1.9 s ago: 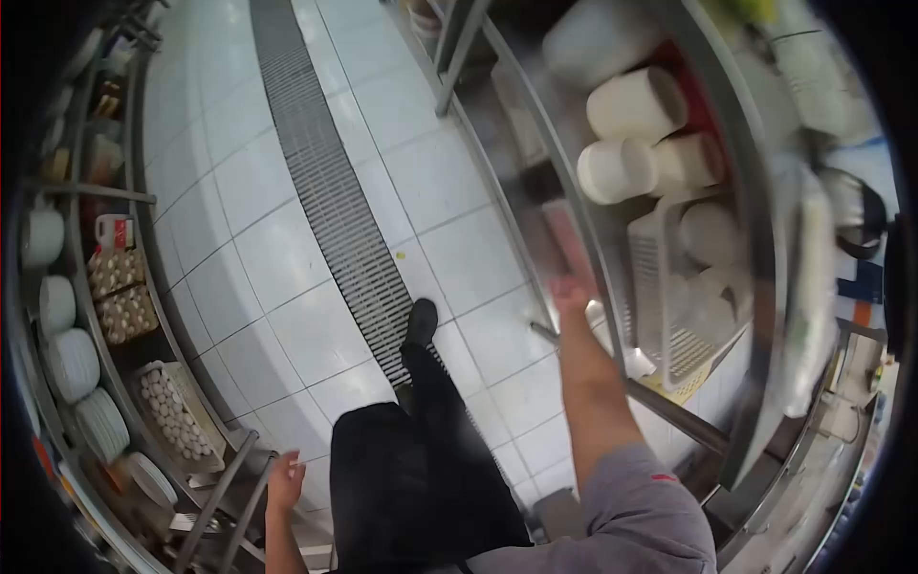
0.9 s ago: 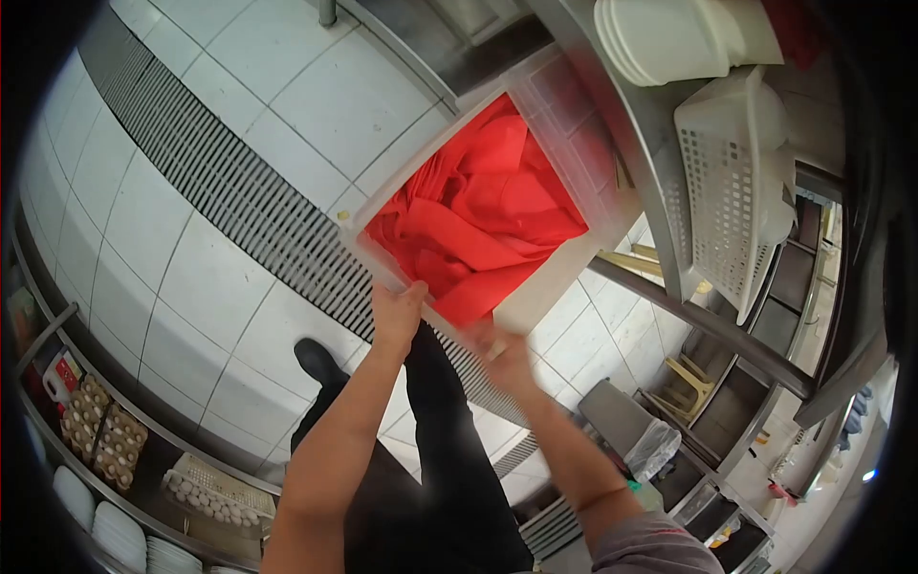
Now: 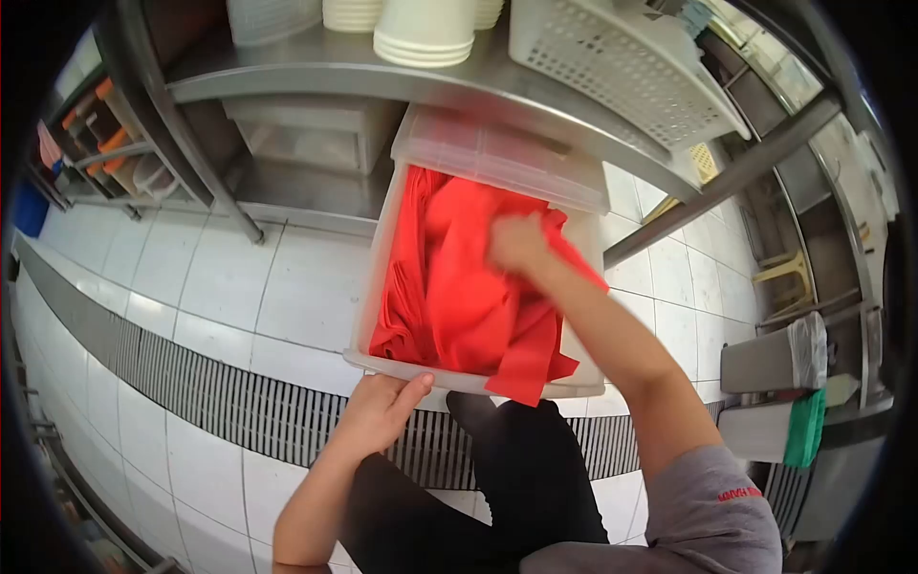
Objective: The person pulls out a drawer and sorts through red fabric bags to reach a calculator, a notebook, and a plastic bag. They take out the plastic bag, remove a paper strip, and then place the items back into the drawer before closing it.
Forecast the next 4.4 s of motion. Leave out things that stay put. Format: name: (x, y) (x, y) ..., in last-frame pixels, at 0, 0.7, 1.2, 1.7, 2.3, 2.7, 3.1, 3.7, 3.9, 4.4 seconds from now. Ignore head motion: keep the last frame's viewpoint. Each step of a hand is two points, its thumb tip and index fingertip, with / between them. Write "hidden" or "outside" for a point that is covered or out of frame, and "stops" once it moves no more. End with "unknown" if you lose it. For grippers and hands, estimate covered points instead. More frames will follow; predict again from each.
translucent plastic drawer of red bags: (480, 287) (471, 282) (471, 282) (471, 282) (471, 282) (471, 282) (471, 282) (470, 272) (469, 271) (471, 282)
pile of red fabric bags: (473, 280) (471, 270) (469, 273) (465, 281) (466, 266) (461, 264) (462, 271) (469, 258) (468, 259) (459, 272)
left hand: (435, 393)/(427, 395) (486, 261)/(477, 251) (530, 217)/(509, 203) (497, 246)/(484, 243) (449, 293)/(449, 249) (451, 297)/(449, 251) (399, 299)/(356, 261) (389, 294)/(364, 287) (387, 295)/(363, 288) (371, 293)/(361, 281)
right hand: (494, 252)/(500, 240) (509, 180)/(508, 168) (512, 273)/(511, 260) (502, 193)/(506, 192) (493, 148)/(477, 160) (517, 181)/(496, 197) (518, 176)/(504, 170) (643, 244)/(626, 243) (536, 233)/(552, 211) (464, 258)/(464, 246)

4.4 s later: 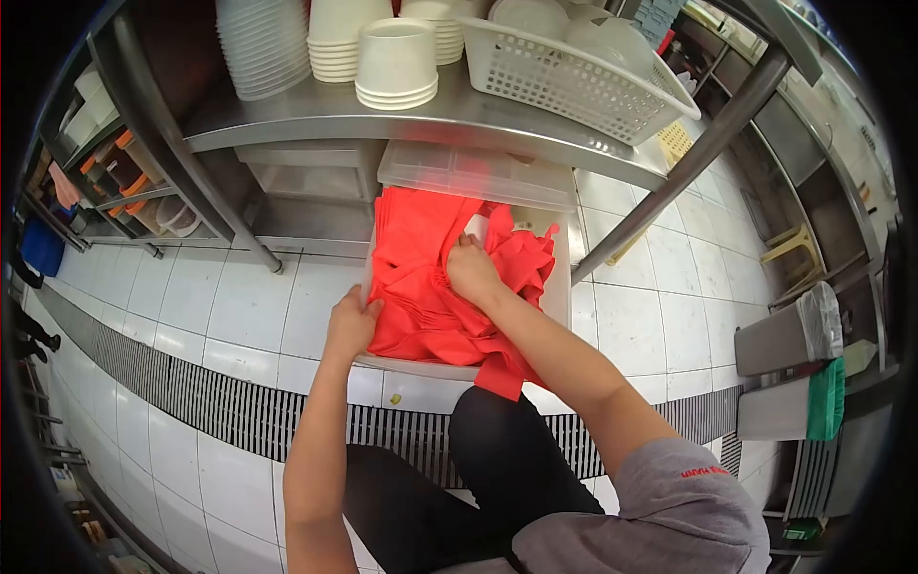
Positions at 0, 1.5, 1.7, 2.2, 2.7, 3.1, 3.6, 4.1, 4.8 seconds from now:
translucent plastic drawer of red bags: (466, 287) (459, 286) (459, 286) (459, 286) (459, 286) (459, 286) (459, 286) (459, 286) (470, 313)
pile of red fabric bags: (456, 280) (449, 279) (449, 287) (464, 277) (449, 277) (454, 276) (459, 275) (441, 274) (466, 313)
left hand: (379, 302)/(371, 293) (512, 286)/(495, 277) (488, 277)/(478, 274) (456, 248)/(452, 237) (450, 247)/(455, 231) (499, 232)/(459, 210) (497, 292)/(459, 228) (452, 350)/(441, 297) (360, 324)/(358, 297)
right hand: (457, 266)/(456, 257) (432, 220)/(426, 199) (426, 217)/(422, 196) (536, 263)/(540, 219) (508, 237)/(523, 213) (460, 291)/(448, 282) (492, 269)/(487, 240) (502, 197)/(502, 180) (468, 415)/(452, 389)

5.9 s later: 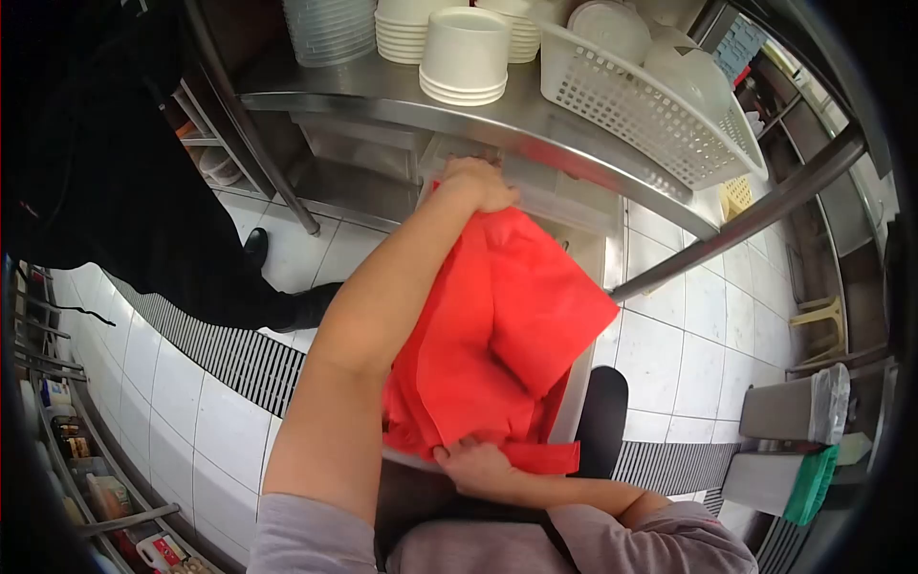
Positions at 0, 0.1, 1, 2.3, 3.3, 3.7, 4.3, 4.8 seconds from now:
translucent plastic drawer of red bags: (495, 352) (491, 345) (496, 316) stops
pile of red fabric bags: (488, 330) (488, 330) (483, 348) (495, 390) (491, 440) (502, 402) (495, 386) (484, 379)
left hand: (516, 205)/(496, 176) (496, 202)/(489, 160) (501, 435)/(505, 423) (512, 298)/(498, 268) (519, 371)/(522, 339) (499, 426)/(507, 370) (477, 487)/(469, 419) (477, 496)/(487, 425)
right hand: (455, 469)/(447, 454) (457, 459)/(449, 444) (490, 325)/(506, 320) (491, 403)/(490, 397) (496, 350)/(492, 317) (522, 410)/(480, 344) (539, 268)/(538, 226) (504, 375)/(475, 359)

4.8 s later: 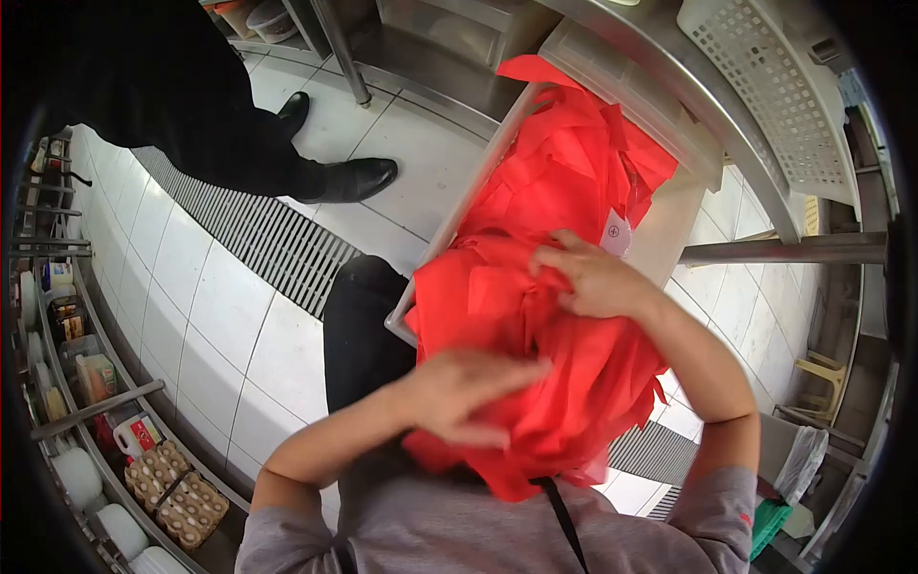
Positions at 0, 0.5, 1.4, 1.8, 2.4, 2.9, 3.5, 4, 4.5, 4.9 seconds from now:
translucent plastic drawer of red bags: (545, 244) (545, 244) (545, 244) (545, 244) (532, 287) (545, 254) stops
pile of red fabric bags: (545, 301) (569, 293) (578, 275) (581, 232) (599, 202) (581, 214) (619, 221) (591, 231) (595, 209) (618, 197)
left hand: (503, 440)/(538, 357) (499, 361)/(493, 294) (525, 320)/(568, 304) (596, 126)/(565, 111) (477, 208)/(457, 181) (498, 247)/(508, 222) (601, 275)/(587, 274) (474, 253)/(476, 252) (509, 331)/(516, 300) (652, 315)/(694, 285)
right hand: (562, 302)/(533, 274) (645, 257)/(629, 254) (705, 174)/(695, 153) (549, 371)/(545, 349) (507, 315)/(483, 287) (659, 275)/(633, 265) (692, 243)/(672, 220) (700, 239)/(689, 219) (483, 280)/(463, 258) (457, 353)/(447, 309)

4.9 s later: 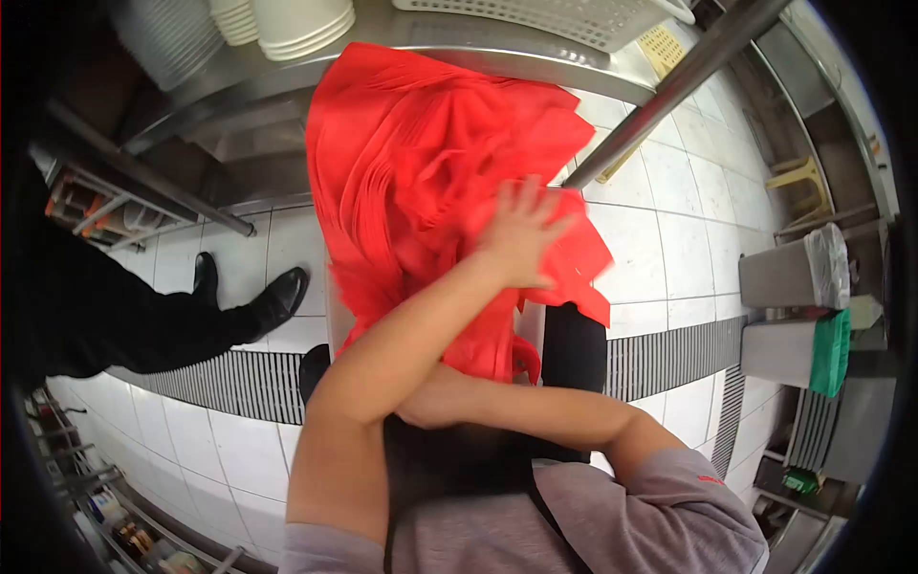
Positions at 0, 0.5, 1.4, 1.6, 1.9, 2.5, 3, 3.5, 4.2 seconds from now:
pile of red fabric bags: (445, 194) (416, 217) (409, 246) (389, 247) (390, 246) (399, 247) (396, 245) (415, 244) (442, 264)
left hand: (547, 267)/(567, 214) (400, 303)/(395, 267) (380, 233)/(396, 173) (369, 245)/(380, 185) (387, 229)/(365, 181) (365, 228)/(348, 201) (358, 235)/(342, 213) (487, 273)/(480, 245) (481, 264)/(451, 233)
right hand: (389, 404)/(360, 376) (488, 249)/(500, 230) (489, 194)/(525, 180) (469, 192)/(496, 192) (425, 232)/(435, 201) (462, 175)/(483, 172) (469, 216)/(470, 203) (335, 205)/(335, 169) (438, 175)/(425, 171)

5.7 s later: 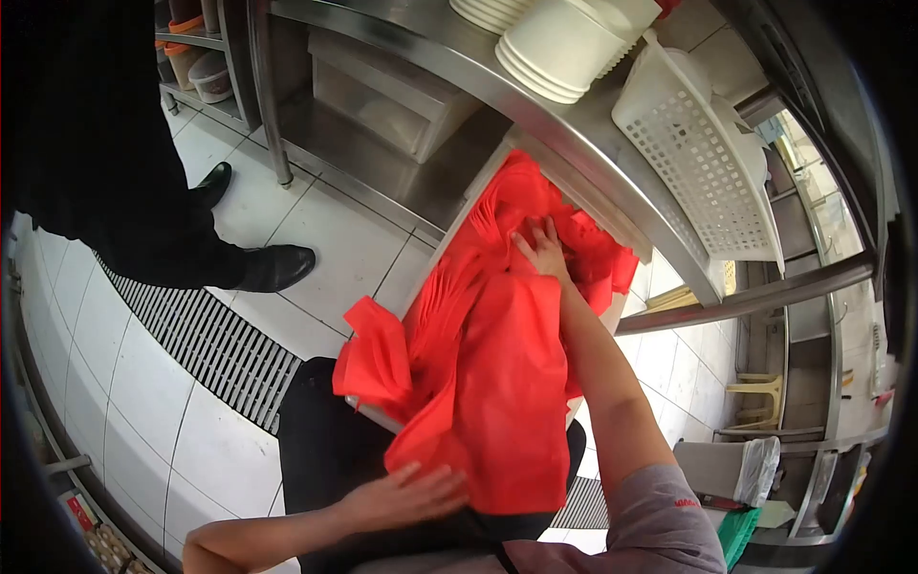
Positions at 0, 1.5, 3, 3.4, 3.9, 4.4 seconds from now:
translucent plastic drawer of red bags: (488, 316) (577, 245) (546, 204) (551, 206) (561, 206) (561, 206)
pile of red fabric bags: (488, 330) (574, 199) stops
translucent plastic drawer of stationery: (373, 98) (373, 98) (367, 124) (362, 195) (337, 229) (334, 223)
small clear plastic bag: hidden hidden hidden (397, 231) (397, 231) (373, 265)
left hand: (427, 498)/(465, 489) (538, 240)/(555, 196) (394, 140)/(392, 144) (394, 251)/(395, 247) (363, 315)/(366, 297) (364, 314)/(360, 304)
right hand: (511, 249)/(520, 228) (612, 278)/(611, 249) (563, 209)/(574, 186) (564, 209)/(580, 181) (546, 217)/(566, 193) (427, 249)/(415, 244)

